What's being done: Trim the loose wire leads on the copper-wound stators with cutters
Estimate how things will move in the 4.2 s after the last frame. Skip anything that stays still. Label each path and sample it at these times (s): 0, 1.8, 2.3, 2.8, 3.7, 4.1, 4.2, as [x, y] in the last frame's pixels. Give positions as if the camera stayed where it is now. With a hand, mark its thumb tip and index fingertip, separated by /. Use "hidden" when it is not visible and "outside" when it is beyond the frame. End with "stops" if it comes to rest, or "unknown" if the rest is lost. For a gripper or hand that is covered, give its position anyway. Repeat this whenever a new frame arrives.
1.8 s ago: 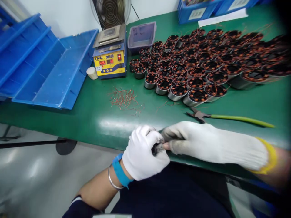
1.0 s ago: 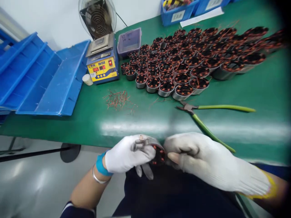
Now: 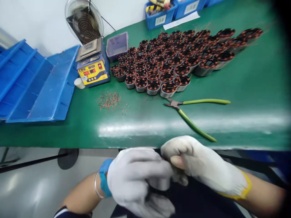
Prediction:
green-handled wire cutters: [186, 110] hidden hidden [159, 142] [152, 117] [156, 112] [156, 112]
copper-wound stator: [159, 173] [131, 128] [131, 127] [130, 127] [126, 129] [143, 129] [210, 110]
left hand: [177, 216]/[156, 178] [134, 127]/[136, 127] [136, 123]/[137, 125] [136, 124]/[136, 126] [108, 114]/[111, 110] [112, 112]/[110, 110] [116, 112]/[112, 109]

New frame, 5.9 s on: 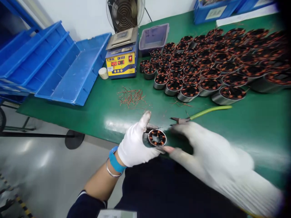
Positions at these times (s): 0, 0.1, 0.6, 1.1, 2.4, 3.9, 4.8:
copper-wound stator: [156, 139] [154, 139] [157, 139] [154, 137] [150, 138] [156, 143] [172, 169]
left hand: [168, 151]/[149, 111] [168, 149]/[147, 110] [166, 152]/[151, 111] [164, 146]/[145, 108] [155, 145]/[152, 114] [158, 149]/[162, 138] unknown
right hand: [167, 141]/[171, 133] [163, 133]/[165, 135] [175, 129]/[177, 131] [162, 127]/[162, 131] [161, 146]/[158, 126] [159, 141]/[169, 151] [208, 171]/[196, 180]

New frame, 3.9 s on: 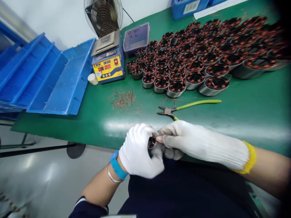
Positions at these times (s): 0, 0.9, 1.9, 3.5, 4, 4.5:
green-handled wire cutters: [178, 113] [178, 113] [178, 113] hidden hidden [166, 146]
copper-wound stator: [152, 144] [174, 175] [174, 171] [139, 133] [139, 131] [141, 130]
right hand: [152, 143]/[164, 151] [197, 171]/[191, 178] [188, 177]/[197, 190] unknown

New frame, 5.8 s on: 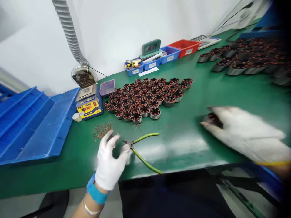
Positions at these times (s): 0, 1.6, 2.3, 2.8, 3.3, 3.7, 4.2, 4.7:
copper-wound stator: [155, 113] [118, 165] [120, 165] [119, 164] [121, 163] [121, 166] [122, 169] [125, 169]
left hand: [125, 146]/[119, 137] [130, 168]/[100, 145] [126, 169]/[103, 142] [127, 171]/[109, 143] [127, 171]/[114, 145] [113, 160]/[116, 161] [126, 167]/[127, 161] [127, 167]/[128, 162]
right hand: [201, 119]/[206, 110] [128, 160]/[132, 156] [121, 152]/[124, 154] [132, 158]/[137, 162] [129, 164]/[124, 147] [132, 162]/[133, 164] [132, 162]/[134, 164] [144, 163]/[144, 167]

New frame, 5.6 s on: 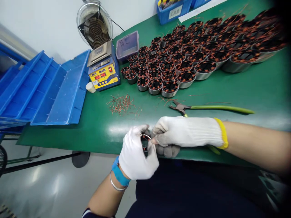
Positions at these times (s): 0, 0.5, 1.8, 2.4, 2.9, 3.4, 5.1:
green-handled wire cutters: [191, 111] [191, 111] [191, 111] [191, 111] [191, 111] [191, 111] [178, 144]
copper-wound stator: [146, 144] [158, 153] [181, 177] [168, 163] [140, 137] [143, 131] [144, 131]
left hand: [150, 149]/[148, 129] [149, 147]/[158, 134] unknown
right hand: [148, 148]/[161, 150] [167, 157]/[180, 166] [193, 180]/[212, 202] [189, 156]/[182, 157] [200, 139]/[203, 114] [212, 141]/[197, 107] [178, 151]/[164, 136]

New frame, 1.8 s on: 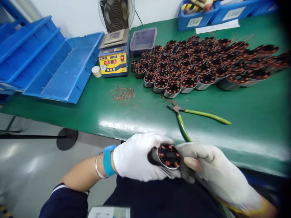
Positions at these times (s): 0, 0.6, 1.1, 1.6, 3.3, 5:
green-handled wire cutters: [186, 116] [186, 116] [186, 116] [186, 116] [169, 134] [192, 120]
copper-wound stator: [167, 157] [157, 147] [138, 124] [141, 120] [141, 120] hidden
copper-wound stator: [172, 91] [172, 91] [172, 91] [172, 91] [172, 91] [143, 120]
right hand: [178, 157]/[185, 176] [177, 143]/[170, 145] [185, 136]/[193, 116] [193, 140]/[190, 110] [167, 141]/[157, 129] [190, 139]/[183, 130]

